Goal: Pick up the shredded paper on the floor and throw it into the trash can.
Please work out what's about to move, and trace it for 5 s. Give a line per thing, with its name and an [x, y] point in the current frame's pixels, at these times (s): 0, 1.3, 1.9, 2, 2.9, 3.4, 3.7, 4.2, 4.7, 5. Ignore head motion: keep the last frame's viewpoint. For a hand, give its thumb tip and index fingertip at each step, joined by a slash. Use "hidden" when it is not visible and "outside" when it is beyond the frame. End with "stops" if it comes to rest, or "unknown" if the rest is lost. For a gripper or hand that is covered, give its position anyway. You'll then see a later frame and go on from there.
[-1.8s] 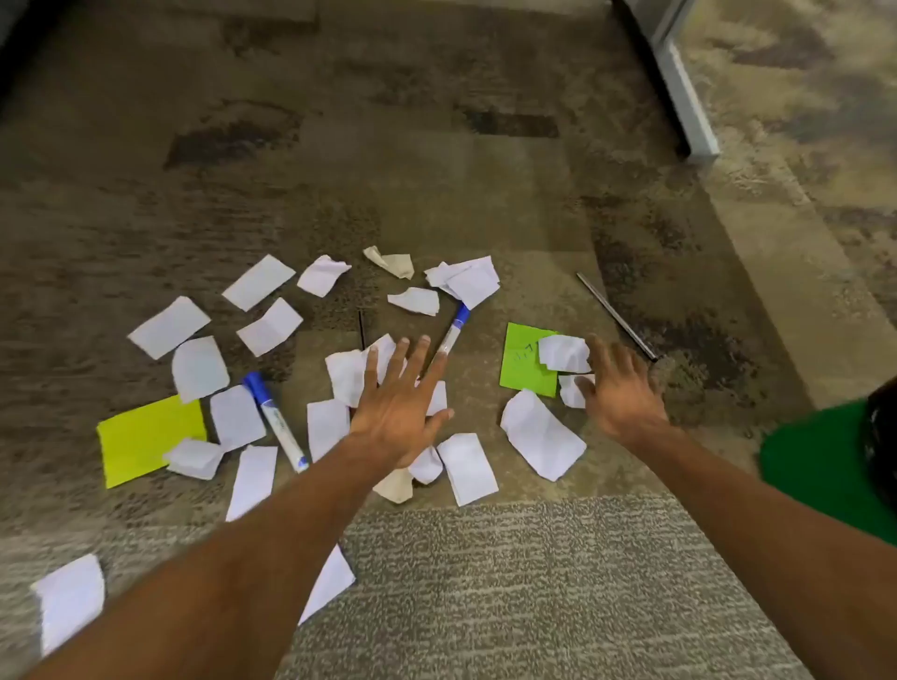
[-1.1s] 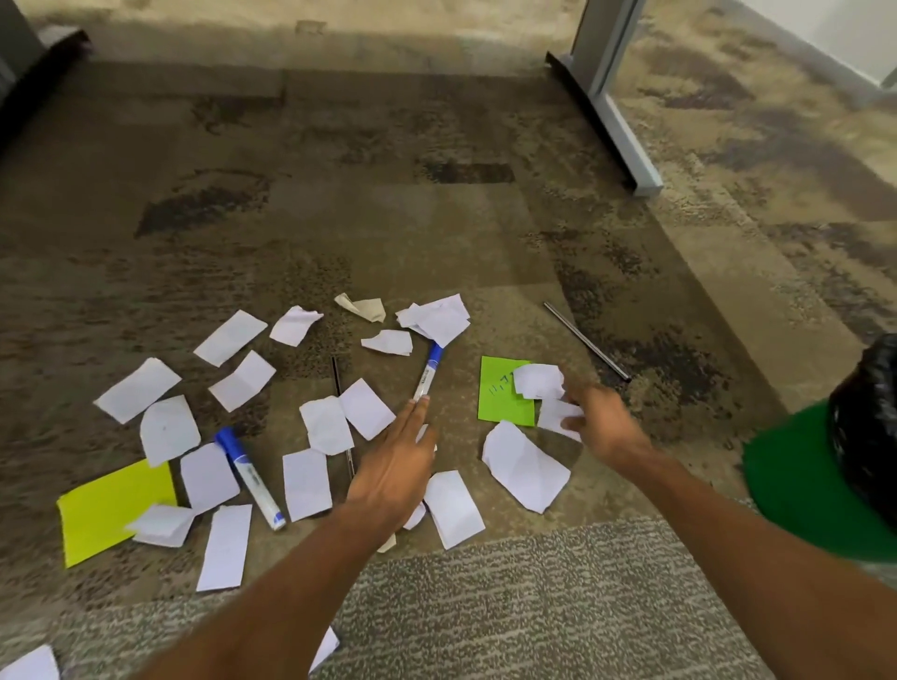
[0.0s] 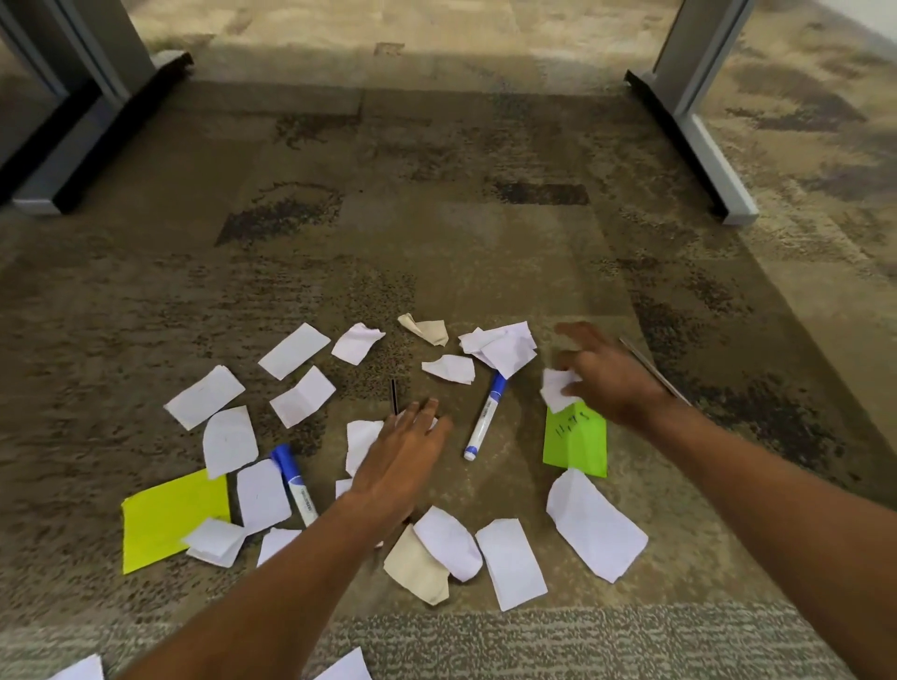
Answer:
bunch of white paper scraps: [559, 388] [532, 369] [605, 463] [610, 499] [587, 522] [583, 507] [568, 483] [555, 411] outside outside
bunch of white paper scraps: [367, 440] [355, 454] [357, 498] [370, 531] [370, 574] [353, 579] [335, 602] [429, 451] hidden hidden
left hand: [425, 466]/[447, 401] [380, 474]/[379, 416] [369, 446]/[363, 416] [377, 467]/[382, 434] [382, 514]/[368, 459] [380, 518]/[356, 449] [373, 513]/[359, 485] [404, 418]/[458, 368] [809, 428]/[823, 414] outside
right hand: [562, 384]/[549, 355] [540, 364]/[523, 339] [603, 476]/[591, 431] [609, 516]/[596, 469] [586, 540]/[604, 485] [583, 524]/[597, 484] [574, 496]/[584, 474] [610, 399]/[582, 387] outside outside

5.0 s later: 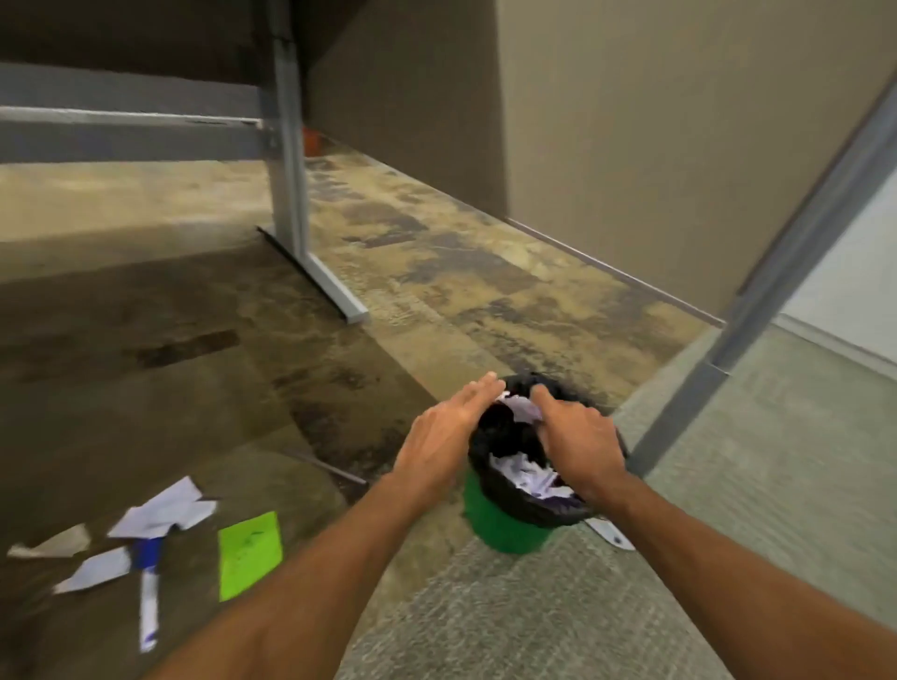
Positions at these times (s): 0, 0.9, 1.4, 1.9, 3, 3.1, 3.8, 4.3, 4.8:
left hand: [481, 415]/[505, 379] [374, 419]/[356, 374] outside outside outside outside outside outside outside
right hand: [543, 422]/[539, 401] [416, 400]/[439, 362] outside/[104, 617] outside outside outside outside outside outside

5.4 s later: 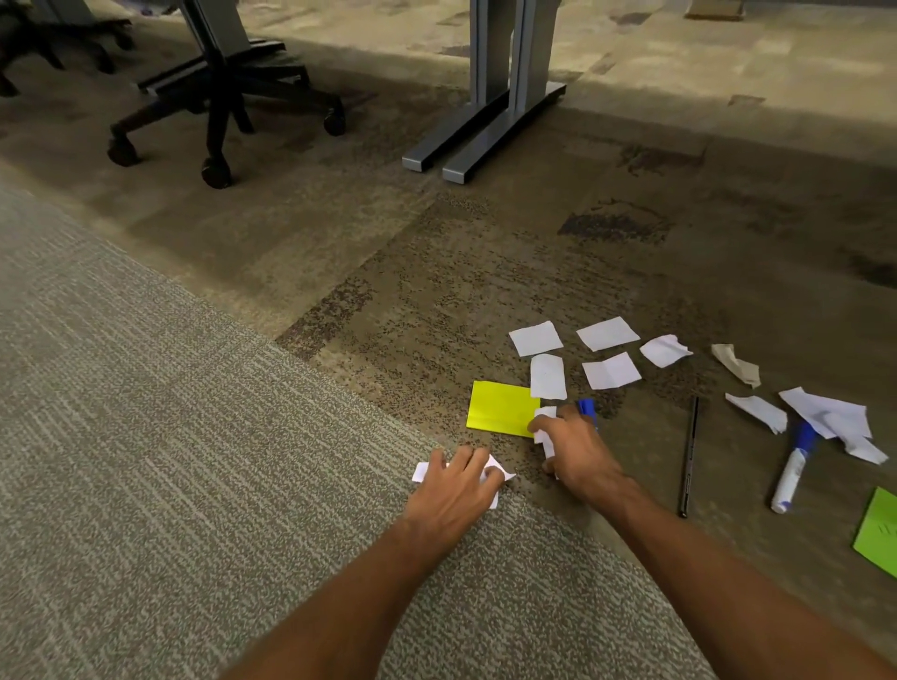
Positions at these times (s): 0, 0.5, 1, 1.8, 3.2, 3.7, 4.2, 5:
bunch of beige and white paper scraps: [476, 477] [492, 428] outside hidden hidden hidden hidden hidden
bunch of white paper scraps: [545, 430] [576, 412] outside hidden hidden hidden hidden hidden
bunch of white paper scraps: [758, 412] [758, 412] [758, 412] [758, 412] [758, 412] [763, 417] [751, 395] [610, 377]
bunch of crumpled paper scraps: [833, 421] [833, 421] [833, 421] [833, 421] [821, 411] [798, 413] [829, 403] [706, 359]
left hand: [465, 484]/[485, 459] [469, 440]/[507, 406] outside unknown
right hand: [552, 458]/[532, 424] [594, 435]/[581, 421] outside unknown

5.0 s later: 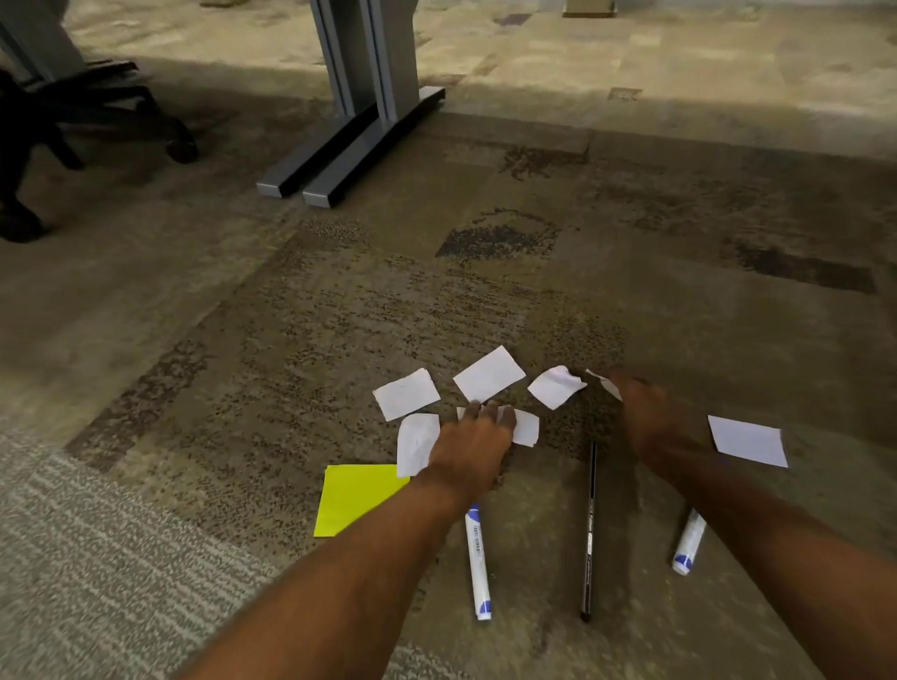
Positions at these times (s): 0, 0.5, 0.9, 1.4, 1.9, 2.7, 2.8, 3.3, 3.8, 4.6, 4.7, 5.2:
bunch of white paper scraps: [502, 423] [428, 379] [426, 392] [427, 384] [429, 446] [437, 431] [443, 428] [436, 371] [499, 373] [496, 382] [497, 381] [483, 369]
bunch of crumpled paper scraps: [605, 384] [701, 379] [724, 415] [734, 409] [589, 343] [560, 382] [562, 377] [603, 387] [656, 401] [585, 391] [586, 391] [561, 391]
left hand: [493, 442]/[504, 399] [410, 388]/[419, 361] [446, 411]/[420, 385] [413, 400]/[418, 371] [410, 455]/[425, 425] [401, 446]/[429, 412] [399, 442]/[433, 406] [397, 396]/[432, 357] [504, 396]/[498, 364] [466, 443]/[466, 420] [464, 443]/[463, 420] [439, 382]/[464, 348]
right hand: [612, 399]/[605, 370] [718, 408]/[710, 369] [707, 429]/[725, 418] [729, 414]/[736, 404] [585, 342]/[589, 351] [506, 400]/[493, 361] [511, 404]/[496, 366] [544, 402]/[519, 365] [660, 392]/[635, 375] [568, 408]/[529, 380] [562, 412]/[527, 381] [562, 405]/[542, 372]

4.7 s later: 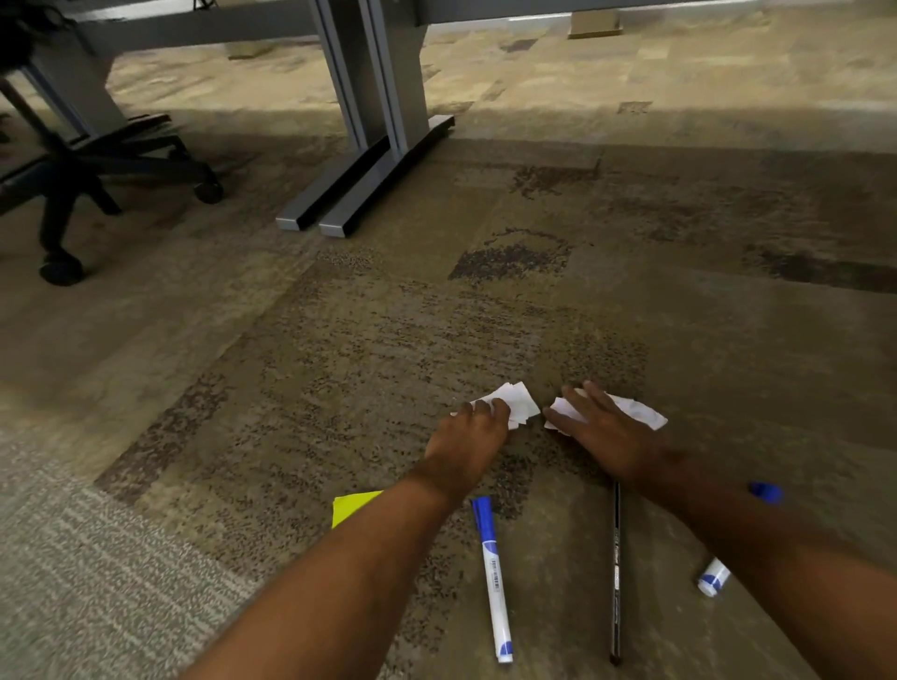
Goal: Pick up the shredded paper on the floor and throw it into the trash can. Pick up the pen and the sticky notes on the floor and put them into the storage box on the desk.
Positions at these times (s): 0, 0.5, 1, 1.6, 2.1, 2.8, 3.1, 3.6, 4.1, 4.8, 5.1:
bunch of white paper scraps: [512, 404] [497, 393] [481, 407] [582, 379] hidden hidden hidden hidden hidden hidden hidden
bunch of crumpled paper scraps: [605, 412] [579, 413] [569, 422] [723, 423] hidden hidden hidden hidden hidden hidden hidden
white marker with blue cap: [493, 578] [493, 578] [493, 578] [493, 578] [493, 578] [493, 578] [493, 578] [493, 578] [493, 578] [485, 543] [507, 526]
white marker with blue cap: [736, 544] [736, 544] [736, 544] [736, 544] [736, 544] [736, 544] [736, 544] [736, 544] [736, 544] [760, 516] [693, 505]
left hand: [479, 470]/[478, 445] [452, 408]/[476, 372] [440, 419]/[461, 388] [562, 390]/[567, 376] unknown
right hand: [581, 435]/[544, 403] [580, 427]/[558, 393] [571, 420]/[549, 399] [722, 423]/[735, 399] unknown

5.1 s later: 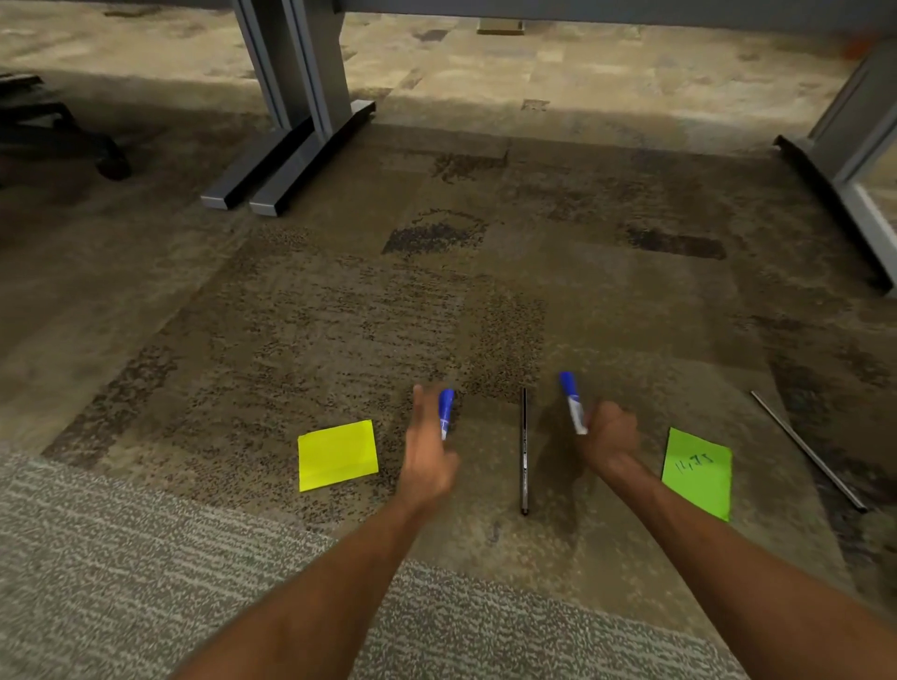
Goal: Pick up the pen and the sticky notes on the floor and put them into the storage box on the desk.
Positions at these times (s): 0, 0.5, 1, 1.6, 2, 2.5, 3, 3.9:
white marker with blue cap: [444, 421] [493, 405] [565, 412] [660, 419] [626, 410] [497, 410] [443, 426] [540, 232]
white marker with blue cap: [575, 407] [499, 394] [560, 412] [638, 427] [610, 417] [499, 411] [453, 426] [536, 308]
thin dark pen: [807, 450] [807, 450] [807, 450] [793, 438] [758, 406] [541, 408] [527, 433] [594, 293]
thin black pen: [524, 450] [524, 450] [524, 450] [524, 450] [524, 450] [524, 450] [533, 454] [642, 190]
left hand: [435, 449]/[435, 383] [498, 398]/[479, 377] [566, 409]/[544, 385] [647, 426]/[627, 401] [616, 415]/[599, 389] [502, 410]/[481, 387] [458, 422]/[438, 399] [555, 291]/[529, 263]
right hand: [583, 428]/[588, 423] [504, 435]/[504, 401] [618, 427]/[619, 420] [823, 481]/[811, 462] [802, 460]/[791, 423] [556, 438]/[555, 429] [533, 448]/[532, 440] [587, 314]/[605, 298]

